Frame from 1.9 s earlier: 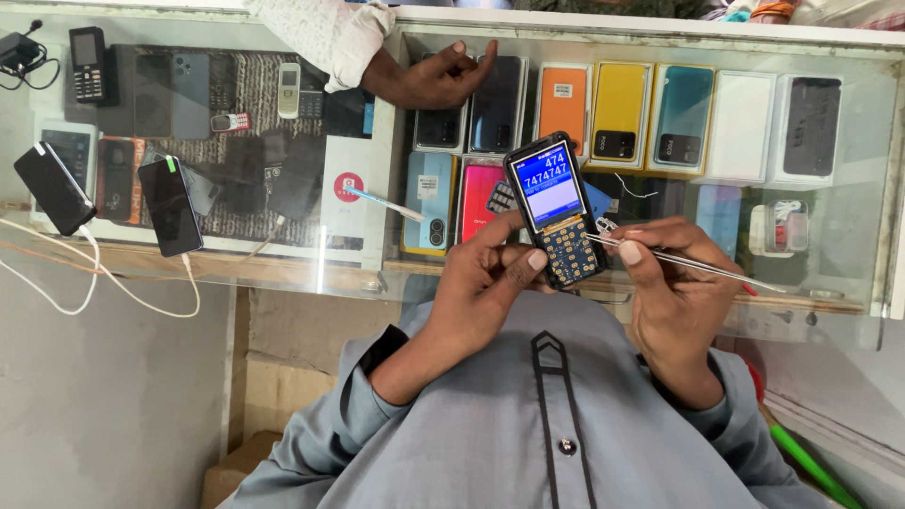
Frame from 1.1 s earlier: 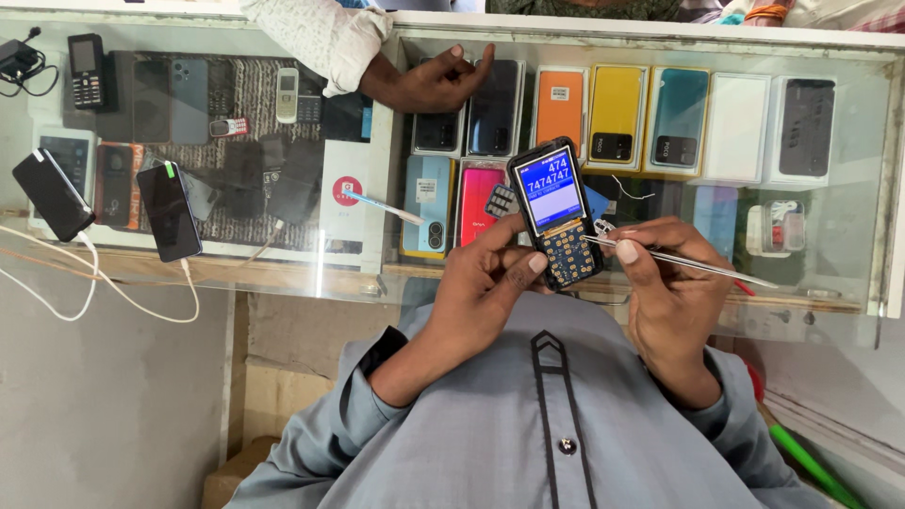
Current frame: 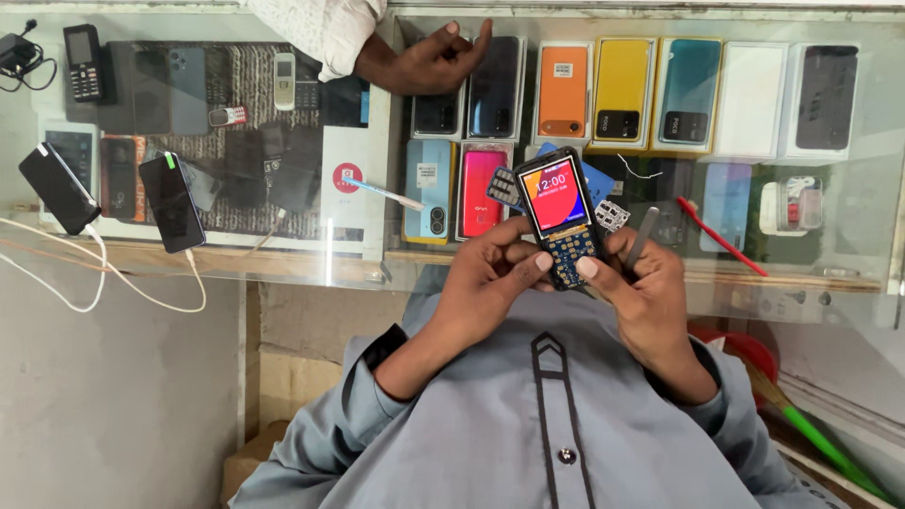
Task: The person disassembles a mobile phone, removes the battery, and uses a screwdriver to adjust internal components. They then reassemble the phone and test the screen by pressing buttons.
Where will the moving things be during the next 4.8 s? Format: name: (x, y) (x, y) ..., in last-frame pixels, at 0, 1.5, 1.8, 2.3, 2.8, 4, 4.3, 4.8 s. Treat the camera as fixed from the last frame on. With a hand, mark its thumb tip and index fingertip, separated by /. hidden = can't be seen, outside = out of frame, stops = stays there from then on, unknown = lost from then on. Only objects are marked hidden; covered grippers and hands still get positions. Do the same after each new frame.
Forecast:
black keypad phone with casing removed: (561, 219) (552, 249) (525, 226) (533, 207) (590, 217) (611, 232) (609, 230) (611, 223)
metal tweezers: (639, 240) (577, 281) (685, 245) (592, 264) (618, 250) (658, 250) (650, 247) (650, 240)
red phone battery: hidden (666, 263) (676, 246) (727, 249) stops
left hand: (545, 259)/(556, 227) (542, 232)/(569, 244) (522, 193)/(560, 203) (561, 206)/(552, 169) (575, 235)/(592, 202) (586, 267)/(587, 262) (582, 267)/(585, 258) (580, 251)/(591, 247)
right hand: (586, 263)/(602, 274) (531, 297)/(570, 272) (647, 248)/(657, 245) (569, 262)/(573, 253) (587, 261)/(584, 261) (629, 270)/(625, 260) (610, 267)/(609, 259) (635, 253)/(616, 246)

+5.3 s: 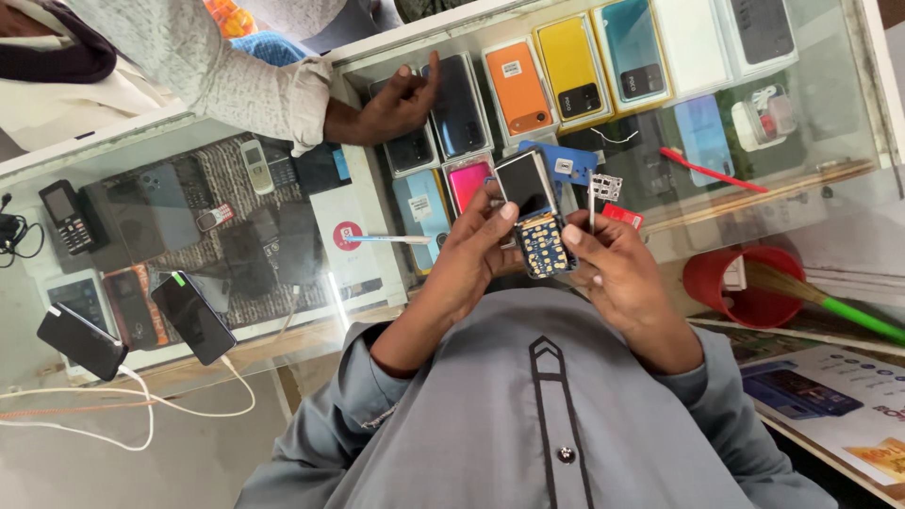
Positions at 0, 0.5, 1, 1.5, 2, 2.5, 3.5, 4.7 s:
black keypad phone with casing removed: (534, 215) (514, 226) (515, 230) (534, 229) (543, 234) stops
metal tweezers: (591, 212) (558, 229) (680, 217) (680, 216) (668, 243) (652, 250) (644, 249) (677, 274)
left hand: (509, 210)/(519, 188) (537, 212)/(503, 159) (552, 234)/(512, 155) (553, 253)/(506, 147) (555, 258)/(512, 152) (554, 265)/(518, 161) (553, 266)/(524, 160) (561, 267)/(504, 158)
right hand: (573, 230)/(568, 231) (544, 252)/(533, 246) (681, 201)/(630, 233) (645, 213)/(651, 190) (616, 230)/(639, 210) (597, 232)/(616, 223) (595, 234)/(600, 229) (612, 246)/(623, 245)

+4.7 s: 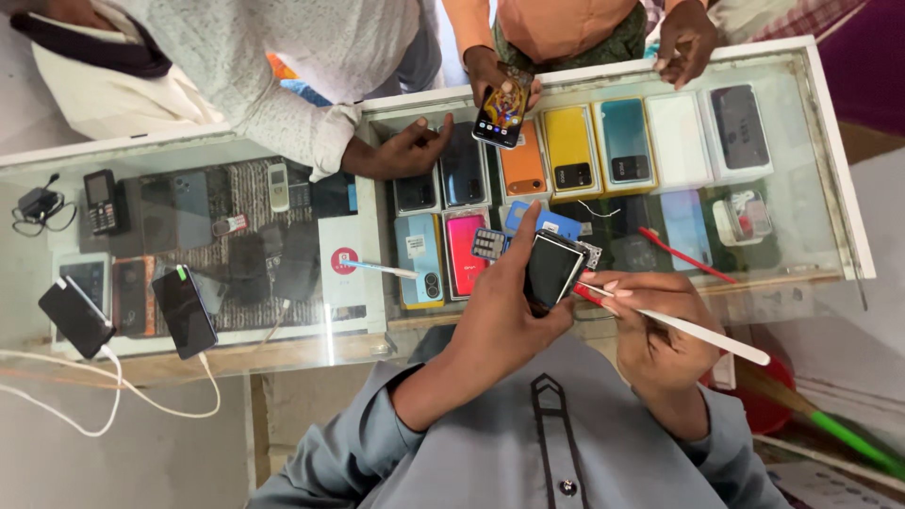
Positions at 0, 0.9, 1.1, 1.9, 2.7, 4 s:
black keypad phone with casing removed: (552, 274) (540, 268) (543, 263) (568, 241) (562, 254) (487, 296)
metal tweezers: (673, 322) (638, 312) (638, 307) (733, 274) (787, 323) (559, 340)
left hand: (568, 304)/(528, 199) (559, 292)/(503, 194) (563, 287)/(504, 187) (597, 274)/(543, 160) (588, 286)/(542, 173) (439, 255)/(500, 222)
right hand: (617, 290)/(628, 290) (585, 287)/(594, 278) (588, 282)/(595, 275) (645, 245)/(662, 243) (687, 282)/(692, 271) (521, 331)/(538, 321)

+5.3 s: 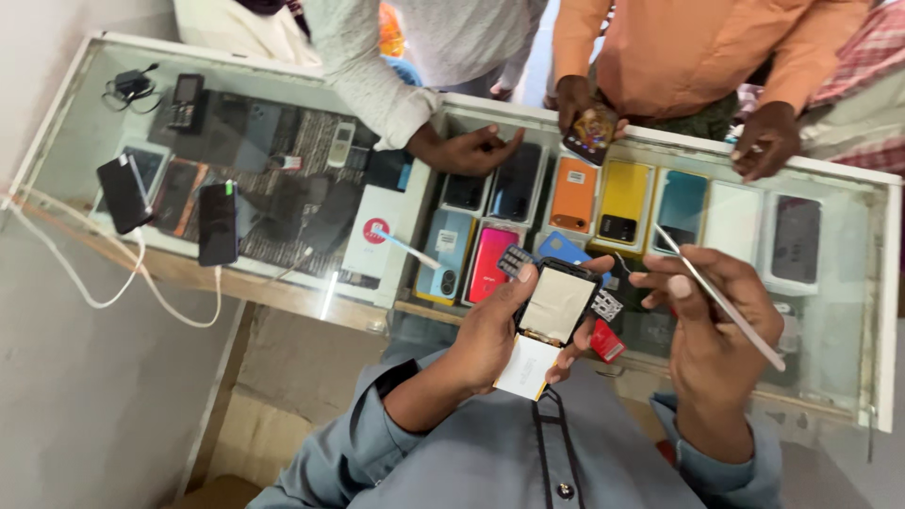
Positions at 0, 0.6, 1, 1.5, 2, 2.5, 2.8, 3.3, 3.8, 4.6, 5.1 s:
black keypad phone with casing removed: (549, 322) (536, 319) (497, 283) (478, 275) (483, 268) (506, 267) (514, 264) (534, 294) (536, 297) (538, 311) (532, 304)
metal tweezers: (720, 298) (707, 295) (609, 286) (580, 269) (584, 276) (609, 269) (619, 267) (707, 290) (648, 313) (656, 238) (681, 301)
left hand: (525, 259)/(600, 264) (519, 256)/(586, 266) (534, 293)/(534, 254) (511, 288)/(514, 255) (513, 286)/(519, 253) (535, 285)/(541, 255) (546, 279)/(552, 247) (538, 244)/(586, 234) (525, 250)/(587, 243) (534, 260)/(563, 318) (516, 234)/(586, 275)
right hand: (684, 280)/(681, 265) (667, 289)/(652, 278) (579, 287)/(572, 279) (553, 281)/(551, 262) (548, 283)/(563, 244) (568, 277)/(608, 226) (581, 277)/(621, 225) (656, 272)/(675, 267) (597, 279)/(615, 266) (605, 247)/(609, 242) (615, 272)/(646, 264)

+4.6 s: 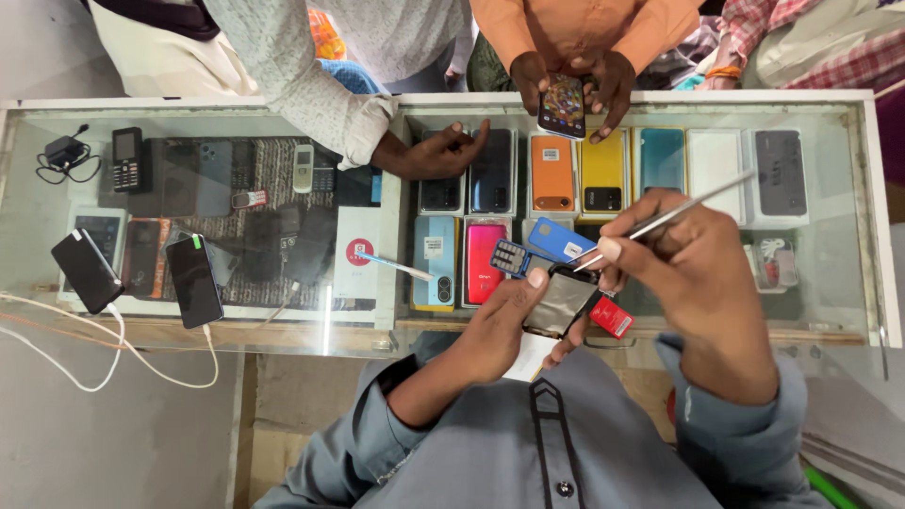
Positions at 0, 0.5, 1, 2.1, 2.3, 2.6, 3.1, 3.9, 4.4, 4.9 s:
metal tweezers: (662, 221) (705, 292) (658, 253) (628, 222) (666, 242) (645, 265) (637, 248) (562, 212) (746, 236) (603, 293)
left hand: (536, 268)/(579, 320) (512, 242)/(595, 272) (517, 248)/(589, 312) (530, 247)/(622, 326) (525, 245)/(610, 317) (526, 246)/(599, 325) (528, 249)/(597, 327) (537, 256)/(592, 309) (506, 242)/(597, 252) (508, 270)/(578, 238)
right hand: (609, 240)/(611, 232) (627, 270)/(659, 259) (597, 262)/(617, 246) (606, 239)/(615, 224) (615, 259)/(637, 242) (584, 282)/(603, 269) (585, 278)/(595, 263) (549, 253)/(549, 237) (751, 218)/(707, 255) (578, 281)/(577, 270)

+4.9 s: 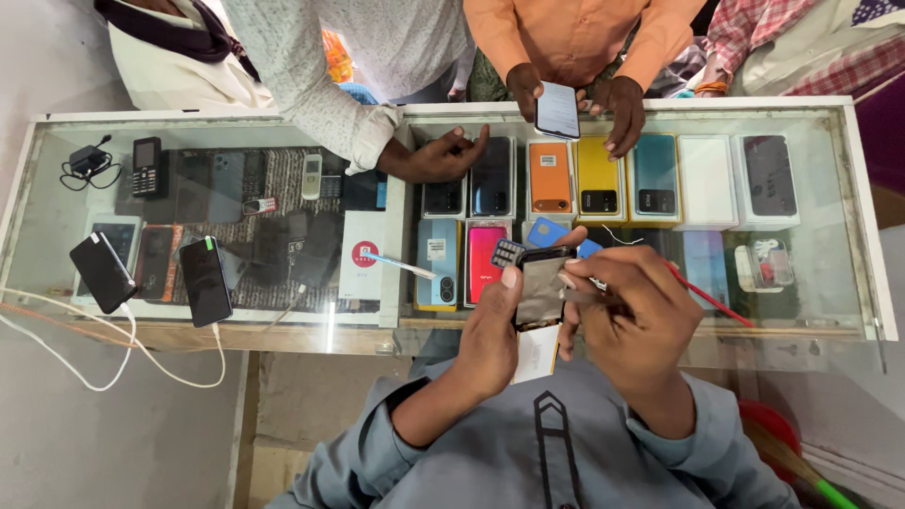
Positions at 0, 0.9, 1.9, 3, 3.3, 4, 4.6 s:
black keypad phone with casing removed: (542, 305) (531, 301) (530, 290) stops
metal tweezers: (600, 287) (581, 314) (570, 297) (579, 315) (585, 326) (564, 326) (581, 340)
left hand: (507, 264)/(575, 236) (506, 287)/(562, 265) (504, 266)/(554, 229) (543, 280)/(566, 284) (541, 285)/(560, 283) (521, 303)/(563, 253) (530, 281)/(554, 241)
right hand: (576, 276)/(575, 265) (561, 266)/(562, 258) (548, 247)/(553, 244) (551, 268)/(559, 259) (549, 277)/(563, 276) (529, 290)/(552, 259) (546, 291)/(550, 282)

